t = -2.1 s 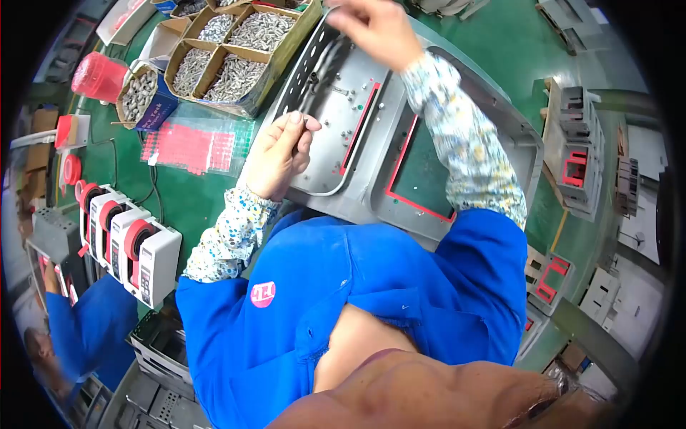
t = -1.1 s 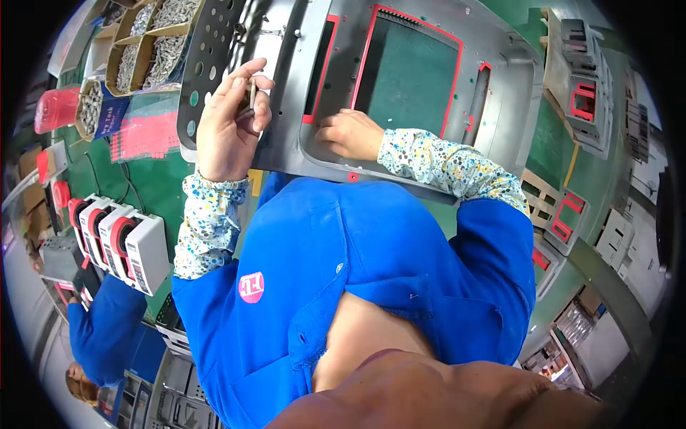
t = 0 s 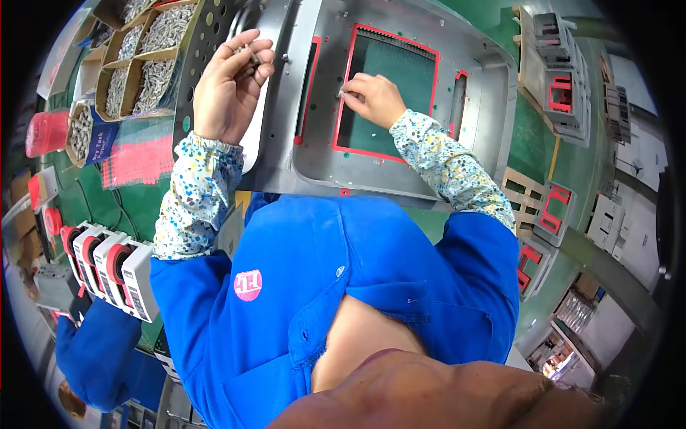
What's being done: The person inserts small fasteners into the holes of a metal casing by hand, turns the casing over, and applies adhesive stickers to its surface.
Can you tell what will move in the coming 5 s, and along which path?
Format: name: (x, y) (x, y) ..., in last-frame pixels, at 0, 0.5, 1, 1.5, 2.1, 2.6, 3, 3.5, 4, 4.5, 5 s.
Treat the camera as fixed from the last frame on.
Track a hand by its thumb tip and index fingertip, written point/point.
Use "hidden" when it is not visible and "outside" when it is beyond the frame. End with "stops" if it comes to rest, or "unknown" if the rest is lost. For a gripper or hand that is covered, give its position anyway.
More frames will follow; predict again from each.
handful of small grey fasteners: (250, 60) (248, 65) (244, 67) (241, 75) (358, 88) (359, 79) (355, 71) (356, 68) (372, 73) (366, 97) (368, 98)
left hand: (245, 47)/(259, 36) (232, 47)/(260, 38) (229, 50)/(251, 40) (239, 51)/(251, 42) (371, 75)/(382, 62) (371, 59)/(383, 63) (362, 58)/(376, 57) (364, 58)/(373, 58) (381, 49)/(378, 79) (374, 80)/(381, 79) (387, 80)/(390, 96)
right hand: (347, 94)/(348, 92) (343, 98)/(350, 97) (322, 167)/(325, 163) (317, 167)/(317, 161) (376, 90)/(363, 70) (411, 50)/(399, 53) (430, 44)/(428, 39) (420, 37)/(420, 34) (387, 71)/(385, 64) (387, 165)/(390, 163) (384, 167)/(389, 161)

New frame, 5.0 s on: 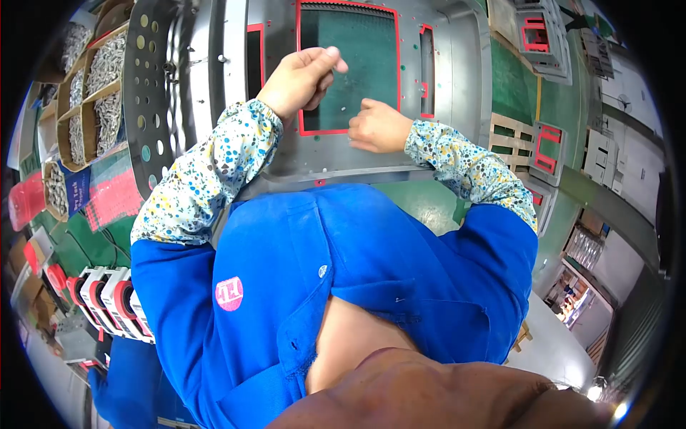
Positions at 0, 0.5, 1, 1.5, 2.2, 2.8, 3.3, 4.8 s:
handful of small grey fasteners: (319, 77) (342, 53) (336, 45) (354, 48) (350, 68) (351, 64) (353, 74) (357, 82)
left hand: (335, 53)/(343, 69) (349, 31)/(356, 40) (345, 28)/(353, 33) (363, 31)/(362, 57) (355, 48)/(368, 53) (360, 48)/(369, 57) (361, 56)/(365, 69) (377, 58)/(381, 70)
right hand: (358, 143)/(361, 135) (423, 22)/(422, 18) (425, 22)/(425, 20) (375, 49)/(371, 43) (432, 86)/(431, 84) (427, 87)/(426, 84) (401, 96)/(405, 95) (427, 151)/(428, 145)

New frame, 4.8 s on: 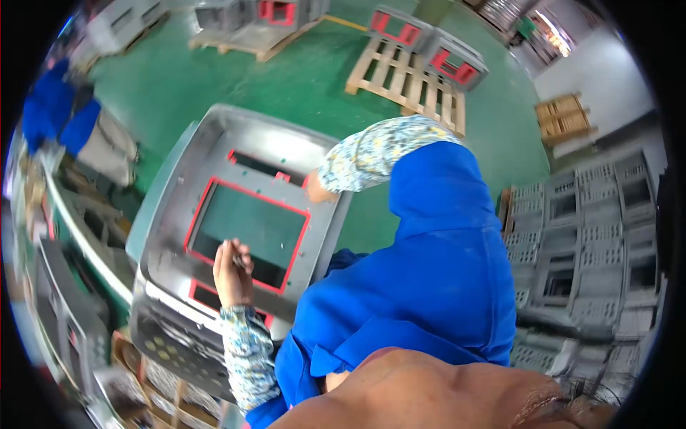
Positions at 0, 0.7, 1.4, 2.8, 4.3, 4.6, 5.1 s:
handful of small grey fasteners: (239, 262) (238, 260) hidden (157, 330) (149, 340) (135, 332) (143, 290)
left hand: (226, 242)/(235, 241) (225, 243)/(234, 243) (212, 245)/(229, 264) (151, 330)/(150, 320) (137, 337)/(135, 328) (125, 327)/(119, 310) (137, 284)/(137, 276)
right hand: (334, 194)/(330, 190) (333, 190)/(329, 183) (252, 241)/(241, 229) (153, 301)/(151, 301) (131, 316)/(128, 313) (127, 323)/(124, 324) (142, 228)/(140, 228)

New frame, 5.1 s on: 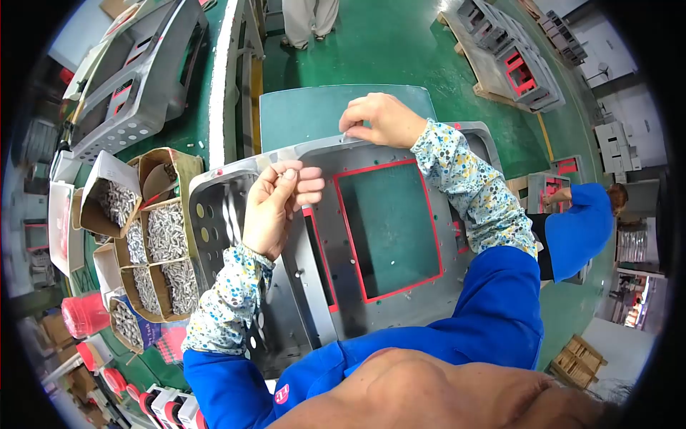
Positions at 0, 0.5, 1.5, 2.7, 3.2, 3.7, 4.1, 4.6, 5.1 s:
left hand: (292, 173)/(299, 165) (289, 172)/(297, 165) (292, 177)/(298, 166) (249, 183)/(264, 166) (200, 365)/(198, 327) (194, 392)/(187, 361) (189, 284)/(184, 282) (205, 289)/(202, 274) (169, 284)/(172, 276)
right hand: (353, 131)/(352, 128) (344, 138)/(346, 136) (463, 117)/(463, 116) (423, 122)/(431, 109) (202, 346)/(198, 335) (203, 372)/(194, 359) (247, 372)/(239, 369) (253, 379)/(246, 373) (254, 379)/(247, 375)

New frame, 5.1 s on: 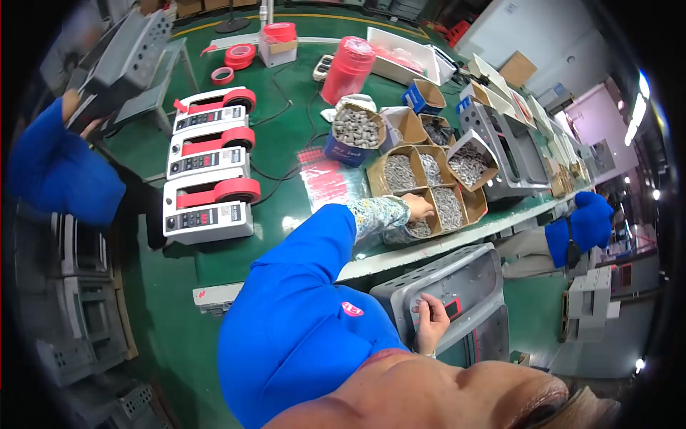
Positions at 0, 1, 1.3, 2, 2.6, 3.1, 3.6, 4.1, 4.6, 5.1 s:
handful of small grey-white fasteners: (424, 213) (428, 213) (419, 233) (415, 303) (388, 307) (399, 316) (422, 329) (425, 335) (444, 362) (440, 362)
left hand: (432, 215)/(427, 212) (433, 201)/(438, 207) (431, 221)/(435, 227) (433, 282)/(435, 291) (404, 291)/(406, 293) (414, 301)/(416, 302) (433, 317)/(439, 322) (439, 321)/(440, 328) (461, 349)/(444, 366) (454, 359)/(453, 364)
right hand: (423, 303)/(423, 296) (419, 303)/(421, 298) (429, 312)/(431, 307) (469, 347)/(471, 345) (409, 325)/(411, 322) (418, 325)/(422, 323) (446, 345)/(447, 344) (437, 340)/(440, 338) (457, 366)/(461, 364) (420, 394)/(425, 391)

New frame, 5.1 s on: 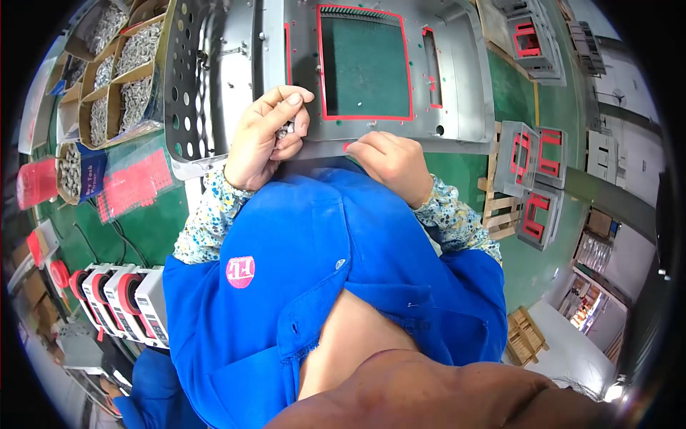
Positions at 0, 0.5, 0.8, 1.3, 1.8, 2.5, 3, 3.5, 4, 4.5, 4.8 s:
handful of small grey-white fasteners: (285, 130) (311, 130) (368, 136) (397, 116) (416, 116) (463, 130) (453, 100) (460, 96) (455, 91) (446, 86) (445, 86)
left hand: (294, 97)/(311, 98) (325, 100)/(338, 101) (382, 120)/(373, 141) (406, 99)/(417, 103) (427, 94)/(436, 103) (471, 105)/(476, 107) (455, 81)/(462, 88) (459, 69)/(475, 86) (453, 66)/(463, 82) (447, 72)/(457, 76) (446, 70)/(455, 74)
right hand: (363, 159)/(359, 150) (361, 160)/(368, 160) (379, 148)/(390, 141) (483, 154)/(484, 149) (476, 154)/(481, 153) (491, 126)/(493, 120) (505, 120)/(507, 119) (503, 110)/(507, 110) (469, 86)/(468, 79) (491, 36)/(490, 34) (485, 34)/(487, 33)

